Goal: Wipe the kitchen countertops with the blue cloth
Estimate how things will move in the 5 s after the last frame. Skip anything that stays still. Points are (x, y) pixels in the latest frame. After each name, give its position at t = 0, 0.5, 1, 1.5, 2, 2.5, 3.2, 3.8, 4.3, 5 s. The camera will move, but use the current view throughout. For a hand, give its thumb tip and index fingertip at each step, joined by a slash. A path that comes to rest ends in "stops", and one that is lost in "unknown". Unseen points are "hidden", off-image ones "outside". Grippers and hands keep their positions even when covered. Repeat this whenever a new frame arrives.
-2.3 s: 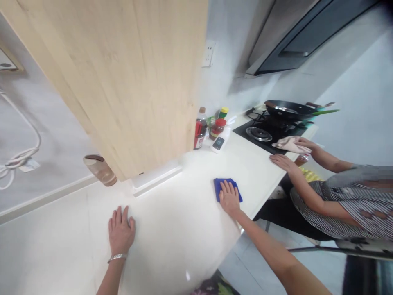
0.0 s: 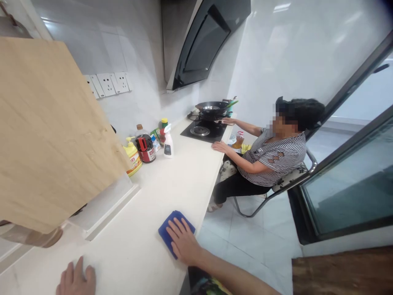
blue cloth: (176, 233) (179, 226) (195, 187) (192, 163) (184, 149) (186, 152) (191, 199) (208, 176) (208, 167) (165, 168)
right hand: (171, 245)/(166, 228) (179, 238)/(168, 225) (194, 193)/(187, 184) (190, 167)/(186, 162) (180, 151)/(179, 148) (183, 155)/(182, 151) (192, 210)/(183, 197) (209, 183)/(202, 176) (205, 171)/(202, 165) (162, 173)/(159, 168)

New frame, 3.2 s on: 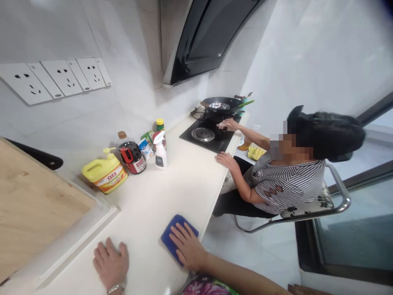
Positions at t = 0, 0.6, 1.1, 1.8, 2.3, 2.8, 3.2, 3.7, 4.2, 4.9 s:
blue cloth: (179, 238) (203, 204) (206, 187) (154, 184) (149, 178) (155, 210) (155, 229) (134, 193) (132, 205) (172, 253)
right hand: (177, 253)/(169, 235) (204, 212)/(196, 202) (201, 193)/(199, 183) (149, 191)/(147, 182) (146, 184)/(143, 178) (153, 221)/(146, 210) (156, 242)/(143, 231) (128, 201)/(126, 191) (128, 216)/(124, 206) (174, 270)/(161, 256)

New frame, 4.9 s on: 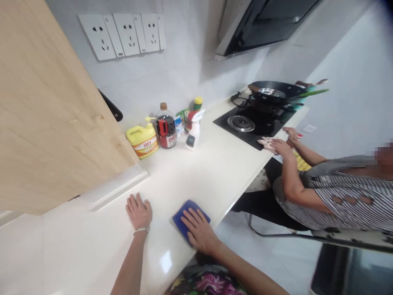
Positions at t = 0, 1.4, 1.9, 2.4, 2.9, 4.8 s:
blue cloth: (190, 220) (165, 257) (205, 222) (174, 258) outside (135, 208)
right hand: (189, 234)/(180, 219) (163, 275)/(155, 255) (199, 231)/(196, 214) (167, 273)/(165, 251) outside (127, 216)/(131, 201)

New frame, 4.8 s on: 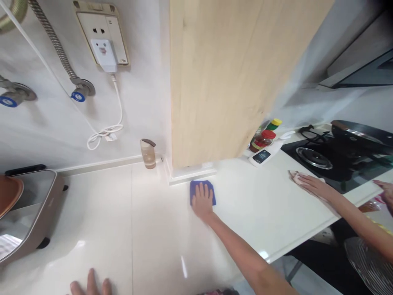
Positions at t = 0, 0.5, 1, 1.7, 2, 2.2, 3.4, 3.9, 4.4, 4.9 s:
blue cloth: (202, 193) (167, 227) (167, 227) (154, 195) (154, 181) (154, 177) (131, 202) (133, 177) (133, 175) (153, 213)
right hand: (194, 197)/(197, 186) (161, 240)/(159, 222) (222, 253)/(217, 238) (221, 255)/(216, 238) stops

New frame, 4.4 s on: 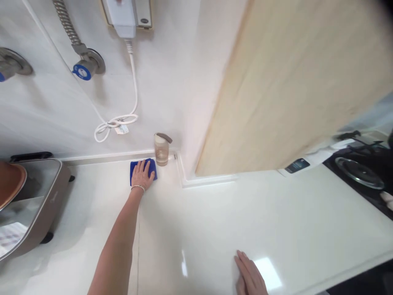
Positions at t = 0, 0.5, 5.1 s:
blue cloth: (143, 171) (164, 218) (80, 223)
left hand: (153, 172)/(149, 162) (176, 222)/(172, 205) (94, 213)/(80, 207)

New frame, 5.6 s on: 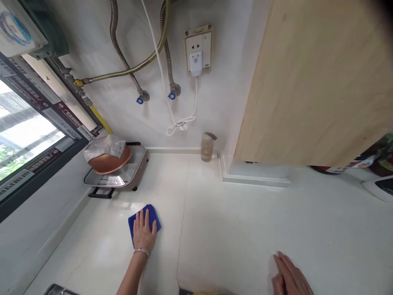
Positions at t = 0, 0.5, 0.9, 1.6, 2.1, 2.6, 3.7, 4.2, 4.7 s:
blue cloth: (144, 224) (124, 207) (105, 206) (78, 252) (103, 265) (156, 265) (189, 180) (190, 163) (190, 162)
left hand: (153, 221)/(147, 210) (133, 202)/(126, 196) (116, 198)/(108, 197) (91, 236)/(77, 240) (116, 251)/(103, 251) (164, 277)/(164, 252) (197, 184)/(196, 173) (198, 164)/(194, 156) (198, 162)/(194, 155)

